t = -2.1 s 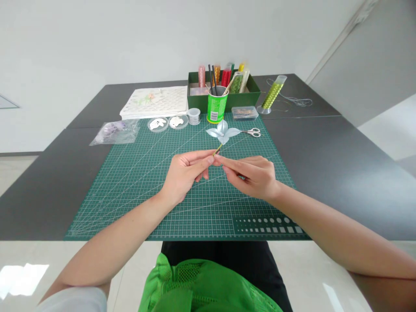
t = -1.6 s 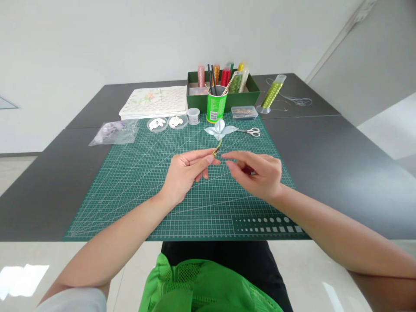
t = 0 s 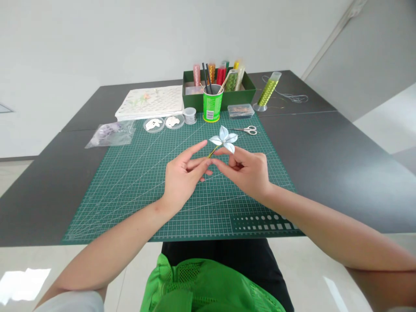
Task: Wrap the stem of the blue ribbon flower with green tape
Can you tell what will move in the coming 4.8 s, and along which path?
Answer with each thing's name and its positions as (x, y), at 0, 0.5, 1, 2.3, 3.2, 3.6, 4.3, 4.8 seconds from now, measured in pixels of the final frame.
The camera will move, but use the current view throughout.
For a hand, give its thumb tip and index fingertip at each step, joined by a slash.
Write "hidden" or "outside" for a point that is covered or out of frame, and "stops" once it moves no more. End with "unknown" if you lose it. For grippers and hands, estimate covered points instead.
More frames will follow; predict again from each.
blue ribbon flower with green stem: (219, 146) (223, 150) (214, 144) (212, 143) (211, 143) (214, 143) (213, 143) (210, 142)
left hand: (212, 160)/(206, 141) (215, 161)/(211, 145) (213, 161)/(209, 144) (211, 159)/(209, 143) (212, 158)/(212, 153) (212, 159)/(214, 156) (211, 159)/(212, 156) (209, 156)/(209, 153)
right hand: (214, 159)/(216, 160) (215, 157)/(236, 170) (216, 158)/(218, 158) (221, 155)/(221, 152) (221, 163)/(222, 167) (213, 159)/(216, 157) (210, 161)/(210, 160) (221, 165)/(211, 166)

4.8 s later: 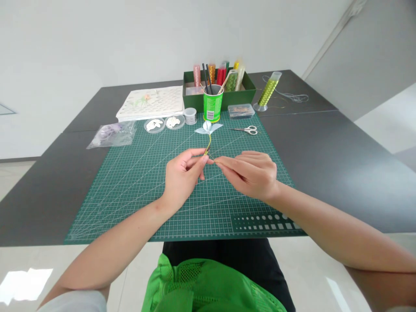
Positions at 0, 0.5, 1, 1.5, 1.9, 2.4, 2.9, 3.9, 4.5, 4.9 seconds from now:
blue ribbon flower with green stem: (210, 141) (212, 142) (220, 151) (216, 146) (226, 153) (233, 163) (218, 143) (219, 145) (229, 150) (237, 162)
left hand: (209, 156)/(209, 153) (208, 157)/(210, 152) (209, 167)/(215, 163) (216, 161)/(216, 161) (220, 171)/(221, 171) (223, 177)/(225, 176) (218, 160)/(219, 160) (217, 164)/(219, 163) (221, 171)/(224, 176) (226, 180)/(228, 188)
right hand: (221, 165)/(211, 166) (211, 159)/(212, 159) (223, 161)/(218, 167) (224, 156)/(216, 151) (217, 162)/(214, 157) (260, 117)/(241, 121) (221, 162)/(223, 156) (225, 147)/(219, 150) (222, 163)/(211, 162) (227, 171)/(225, 187)

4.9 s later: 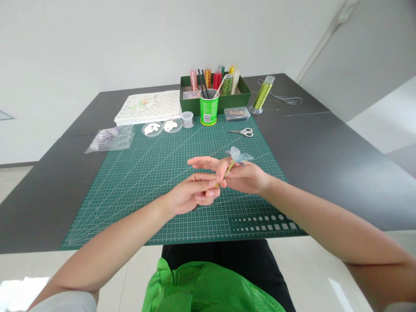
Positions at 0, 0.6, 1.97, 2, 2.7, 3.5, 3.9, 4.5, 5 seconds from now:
blue ribbon flower with green stem: (231, 165) (230, 164) (229, 167) (229, 166) (218, 154) (218, 153) (212, 149) stops
left hand: (220, 182)/(223, 190) (218, 181)/(223, 188) (217, 179)/(218, 189) (216, 178)/(218, 188) (208, 166)/(213, 162) (206, 163)/(210, 159) stops
right hand: (221, 174)/(219, 189) (220, 168)/(221, 175) (214, 171)/(214, 171) (213, 170)/(214, 170) (211, 160)/(212, 159) (205, 162)/(209, 161) (205, 161)/(210, 163) (211, 158)/(213, 160) (213, 156)/(212, 159)

